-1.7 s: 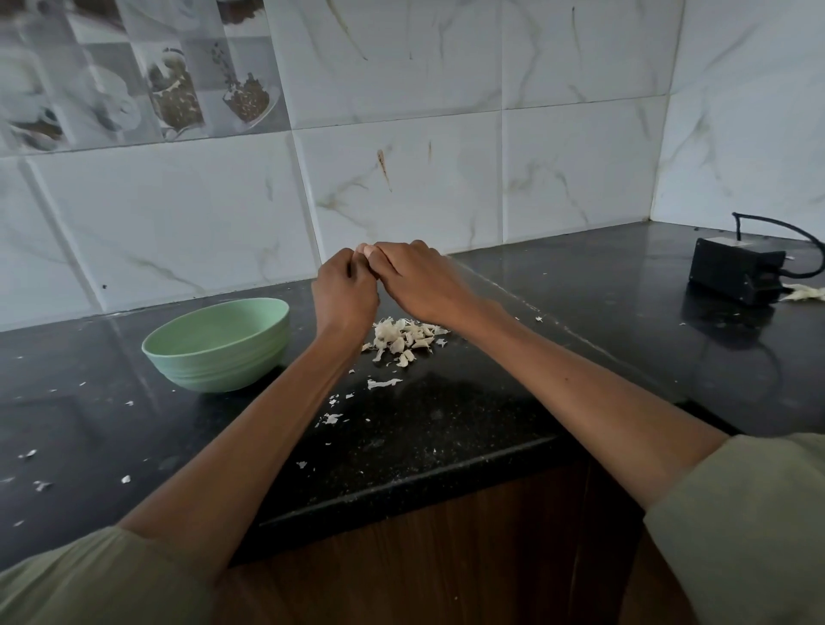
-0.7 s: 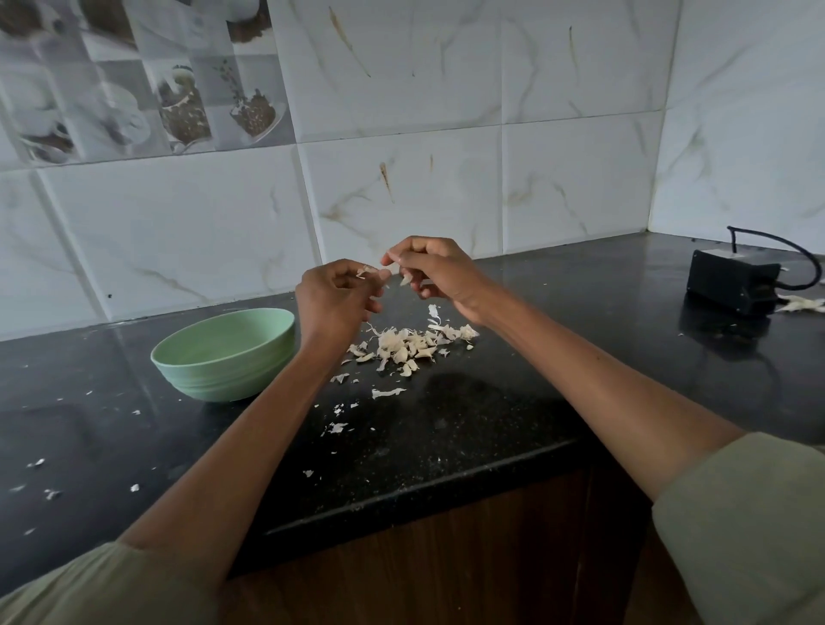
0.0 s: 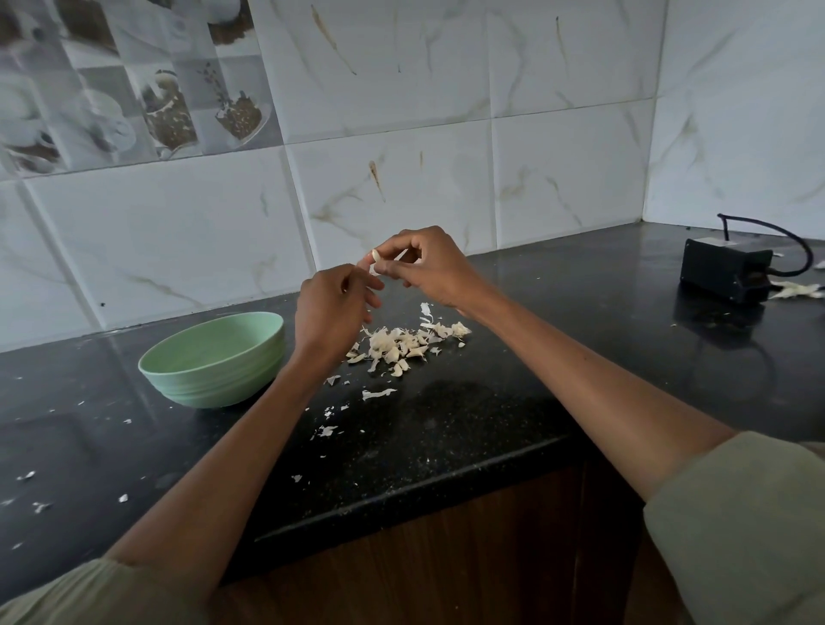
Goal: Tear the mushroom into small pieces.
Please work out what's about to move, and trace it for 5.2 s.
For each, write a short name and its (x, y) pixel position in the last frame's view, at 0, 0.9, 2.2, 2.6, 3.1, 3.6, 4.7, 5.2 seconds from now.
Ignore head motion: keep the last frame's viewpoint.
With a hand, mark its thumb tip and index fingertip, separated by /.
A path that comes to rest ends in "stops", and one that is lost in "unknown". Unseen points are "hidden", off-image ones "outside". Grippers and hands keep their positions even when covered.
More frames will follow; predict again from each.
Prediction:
left hand: (363, 266)/(380, 286) (363, 274)/(368, 276) (365, 261)/(357, 263) (370, 267)/(365, 263) (375, 270)/(373, 264) (380, 277)/(376, 268) stops
right hand: (378, 264)/(373, 264) (374, 270)/(363, 265) (376, 257)/(378, 251) (375, 256)/(373, 254) (380, 260)/(389, 250) (384, 249)/(395, 238) (378, 268)/(395, 246) (376, 260)/(387, 245)

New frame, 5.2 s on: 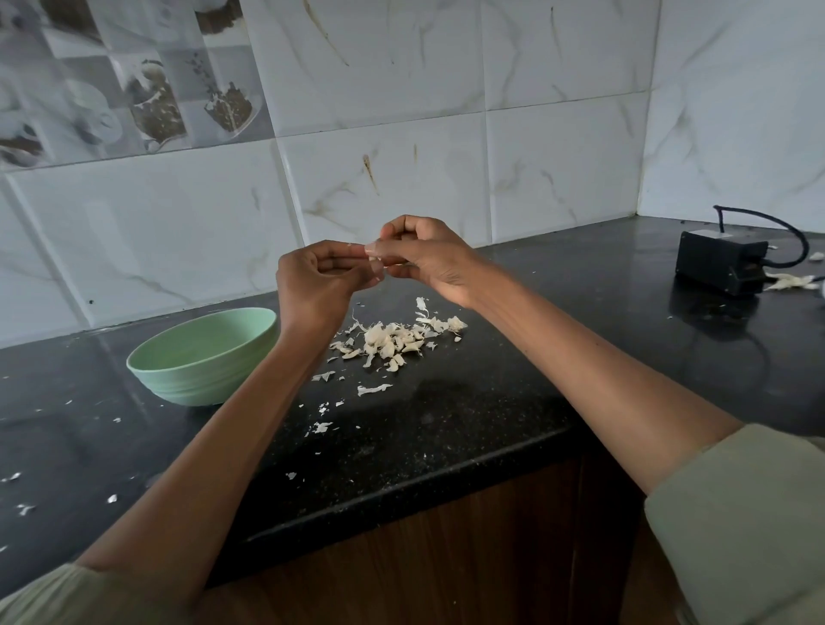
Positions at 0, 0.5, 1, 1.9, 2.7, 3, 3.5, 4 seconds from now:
right hand: (370, 254)/(382, 238) (370, 255)/(383, 241) (373, 256)/(389, 243) (373, 257)/(385, 246) (371, 255)/(390, 243) (370, 245)/(384, 237) (373, 253)/(373, 252) (381, 258)/(386, 251)

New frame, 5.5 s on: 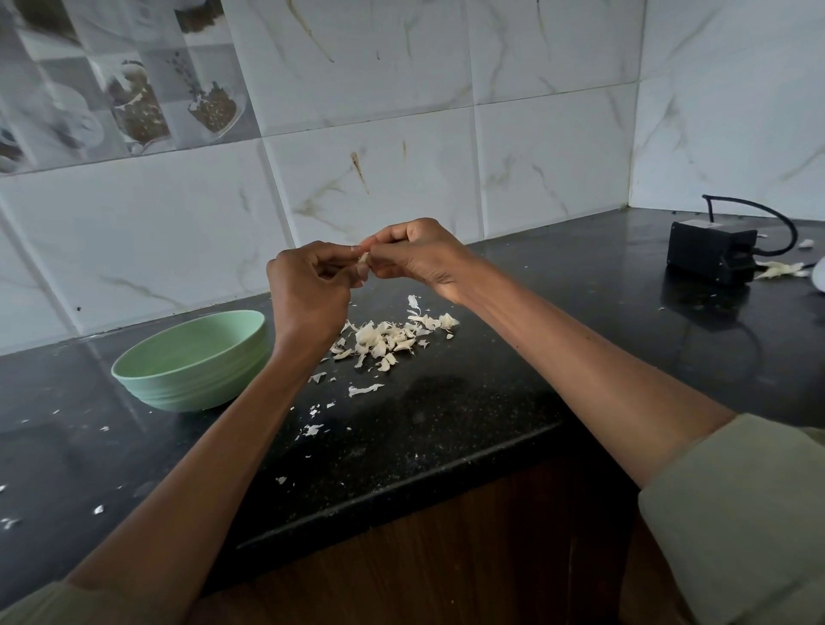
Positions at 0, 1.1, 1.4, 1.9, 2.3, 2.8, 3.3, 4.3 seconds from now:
left hand: (363, 266)/(362, 252) (351, 257)/(349, 250) (355, 256)/(350, 253) (358, 255)/(356, 256) (360, 258)/(358, 258) (354, 260)/(353, 254) (348, 258)/(347, 253) (355, 261)/(348, 262)
right hand: (368, 259)/(364, 254) (375, 232)/(368, 245) (364, 247)/(370, 254) (365, 253)/(372, 262) (365, 249)/(375, 258) (371, 241)/(376, 243) (361, 261)/(361, 264) (366, 270)/(367, 275)

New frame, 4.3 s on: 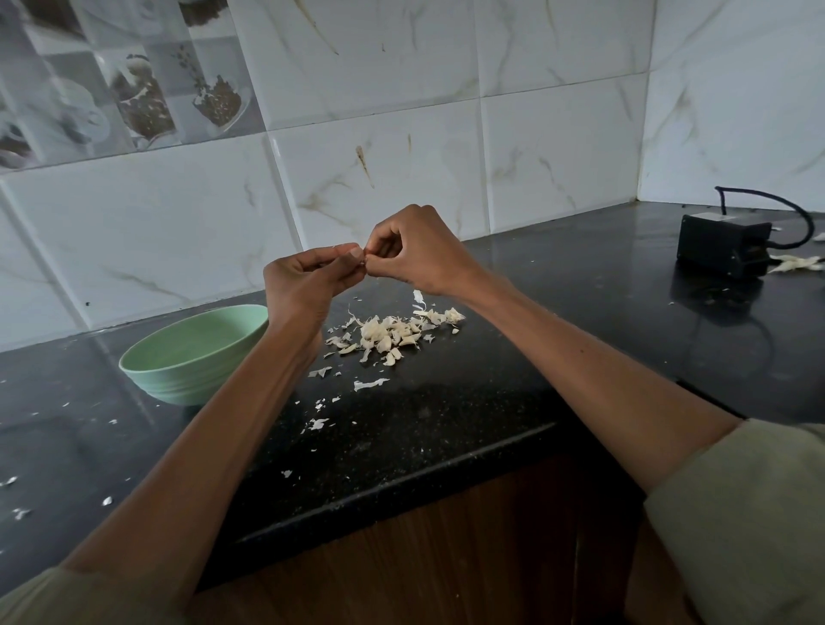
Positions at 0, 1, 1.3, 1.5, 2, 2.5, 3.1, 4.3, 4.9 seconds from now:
left hand: (360, 255)/(353, 256) (363, 254)/(358, 254) (346, 255)/(344, 243) (351, 259)/(350, 245) (360, 269)/(355, 250) (361, 271)/(352, 259) (320, 253)/(328, 254) (363, 285)/(374, 294) (363, 289)/(371, 300)
right hand: (371, 264)/(373, 269) (371, 263)/(378, 265) (386, 241)/(383, 264) (369, 250)/(381, 276) (377, 281)/(363, 252) (361, 264)/(366, 264) (348, 282)/(357, 292) (408, 309)/(385, 295) (406, 346)/(409, 335)

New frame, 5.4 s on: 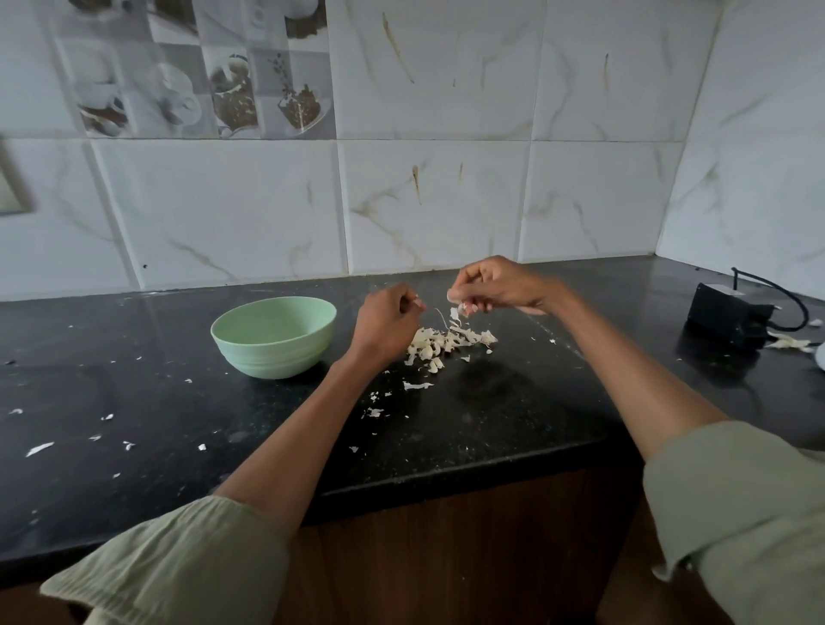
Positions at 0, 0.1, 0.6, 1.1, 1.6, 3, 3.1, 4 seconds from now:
small pale mushroom piece: (456, 307) (446, 317) (437, 298) (453, 301) (465, 290) (432, 283) stops
left hand: (415, 302)/(419, 312) (420, 298)/(421, 308) (441, 300)/(431, 290) (428, 302)/(424, 293) (417, 310)/(436, 308) (427, 284)/(438, 279) (427, 286)/(434, 282) (423, 292)/(422, 286)
right hand: (451, 299)/(455, 303) (450, 315)/(451, 319) (447, 305)/(438, 298) (455, 300)/(455, 299) (470, 290)/(471, 291) (434, 290)/(448, 280) (433, 295)/(443, 283) (435, 285)/(447, 274)

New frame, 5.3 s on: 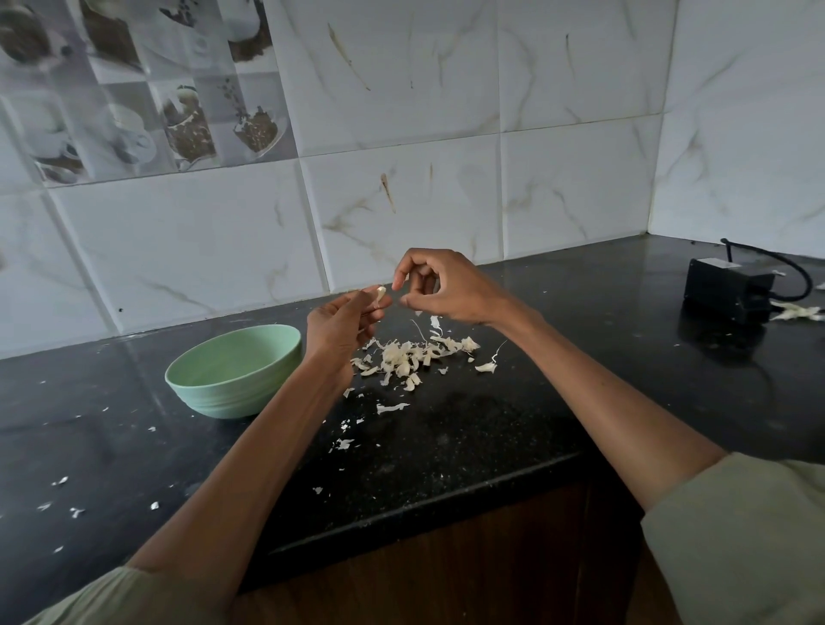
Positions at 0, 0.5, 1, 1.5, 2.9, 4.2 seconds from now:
small pale mushroom piece: (382, 291) (395, 294) (398, 299) (402, 299) (394, 293) (400, 300)
left hand: (374, 295)/(379, 298) (387, 297)/(391, 304) (398, 303)/(393, 307) (400, 301)/(401, 303) (389, 296)/(390, 295) (396, 304)/(398, 311)
right hand: (404, 304)/(400, 288) (400, 295)/(400, 287) (405, 299)/(398, 283) (410, 301)/(418, 283) (402, 294)/(404, 278) (397, 301)/(405, 280)

